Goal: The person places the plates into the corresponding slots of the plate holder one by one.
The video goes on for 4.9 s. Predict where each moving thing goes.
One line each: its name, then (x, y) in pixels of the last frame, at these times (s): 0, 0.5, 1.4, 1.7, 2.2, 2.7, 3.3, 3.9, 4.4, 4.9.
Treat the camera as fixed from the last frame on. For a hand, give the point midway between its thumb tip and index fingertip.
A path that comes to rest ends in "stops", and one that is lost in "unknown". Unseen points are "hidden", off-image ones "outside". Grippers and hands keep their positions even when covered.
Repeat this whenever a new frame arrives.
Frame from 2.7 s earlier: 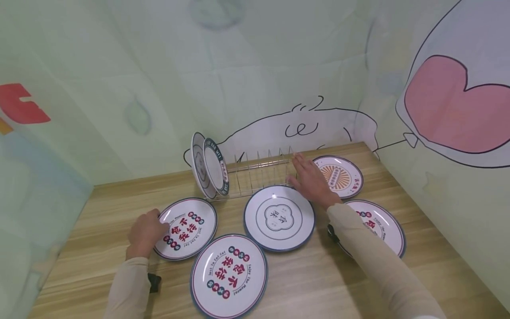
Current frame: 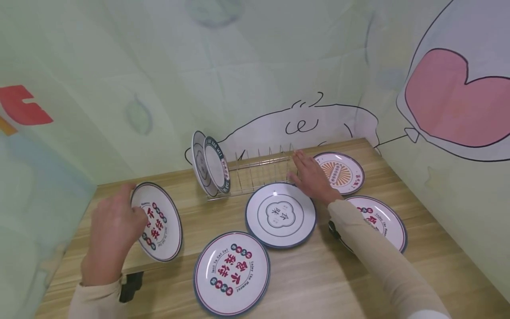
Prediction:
white plate with red characters: (157, 222) (163, 228) (196, 229) (209, 225) (222, 222) (230, 217) (232, 209) (231, 201) (231, 196) (231, 191)
left hand: (128, 197) (133, 198) (170, 196) (186, 195) (201, 192) (212, 189) (216, 184) (216, 177) (216, 174) (216, 171)

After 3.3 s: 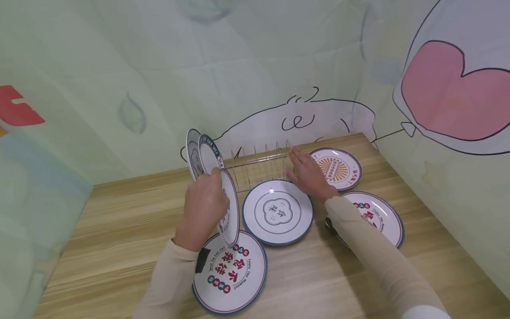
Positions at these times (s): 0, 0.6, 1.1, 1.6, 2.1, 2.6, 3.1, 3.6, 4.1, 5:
white plate with red characters: (228, 207) (227, 199) (227, 194) (227, 189) (227, 183) (229, 178) (229, 173) (230, 168) (230, 166) (229, 163)
left hand: (211, 183) (211, 175) (211, 172) (212, 169) (212, 162) (213, 156) (213, 151) (213, 150) (212, 147) (206, 141)

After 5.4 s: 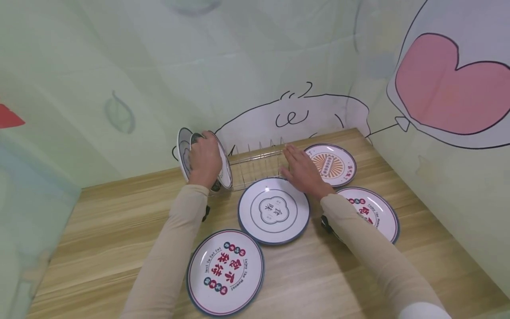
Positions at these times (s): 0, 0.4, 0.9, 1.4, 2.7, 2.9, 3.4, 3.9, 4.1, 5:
left hand: (199, 140) (198, 139) (200, 138) (192, 132) (190, 139) (190, 140) (191, 143) (194, 143) stops

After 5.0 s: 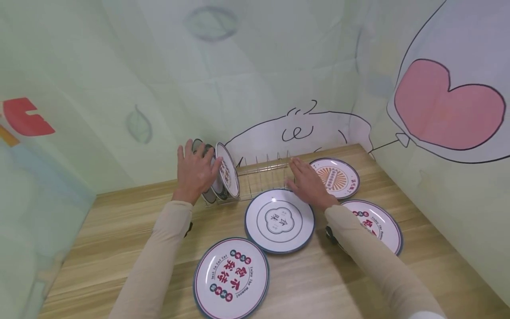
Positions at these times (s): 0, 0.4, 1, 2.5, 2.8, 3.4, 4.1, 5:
white plate with red characters: (231, 279) (231, 279) (231, 279) (231, 279) (230, 280) (226, 276) (223, 267) (239, 231)
right hand: (278, 171) (277, 171) (259, 192) (222, 303) (223, 304) (215, 300) (216, 285) (232, 244)

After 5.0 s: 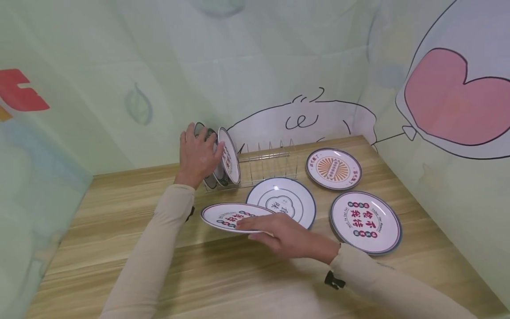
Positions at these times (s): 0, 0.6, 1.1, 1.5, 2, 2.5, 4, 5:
white plate with red characters: (241, 218) (262, 196) (268, 176) (256, 173) (255, 171) (248, 169) (241, 161) (240, 155)
right hand: (234, 230) (260, 203) (261, 184) (246, 180) (245, 176) (236, 175) (228, 163) (224, 157)

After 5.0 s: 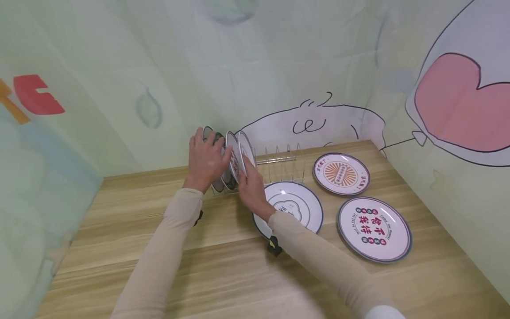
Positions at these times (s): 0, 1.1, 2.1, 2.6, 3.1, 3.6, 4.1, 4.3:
right hand: (231, 161) (233, 162) (235, 163) (234, 164) (236, 164) (241, 164) (255, 176) (260, 186)

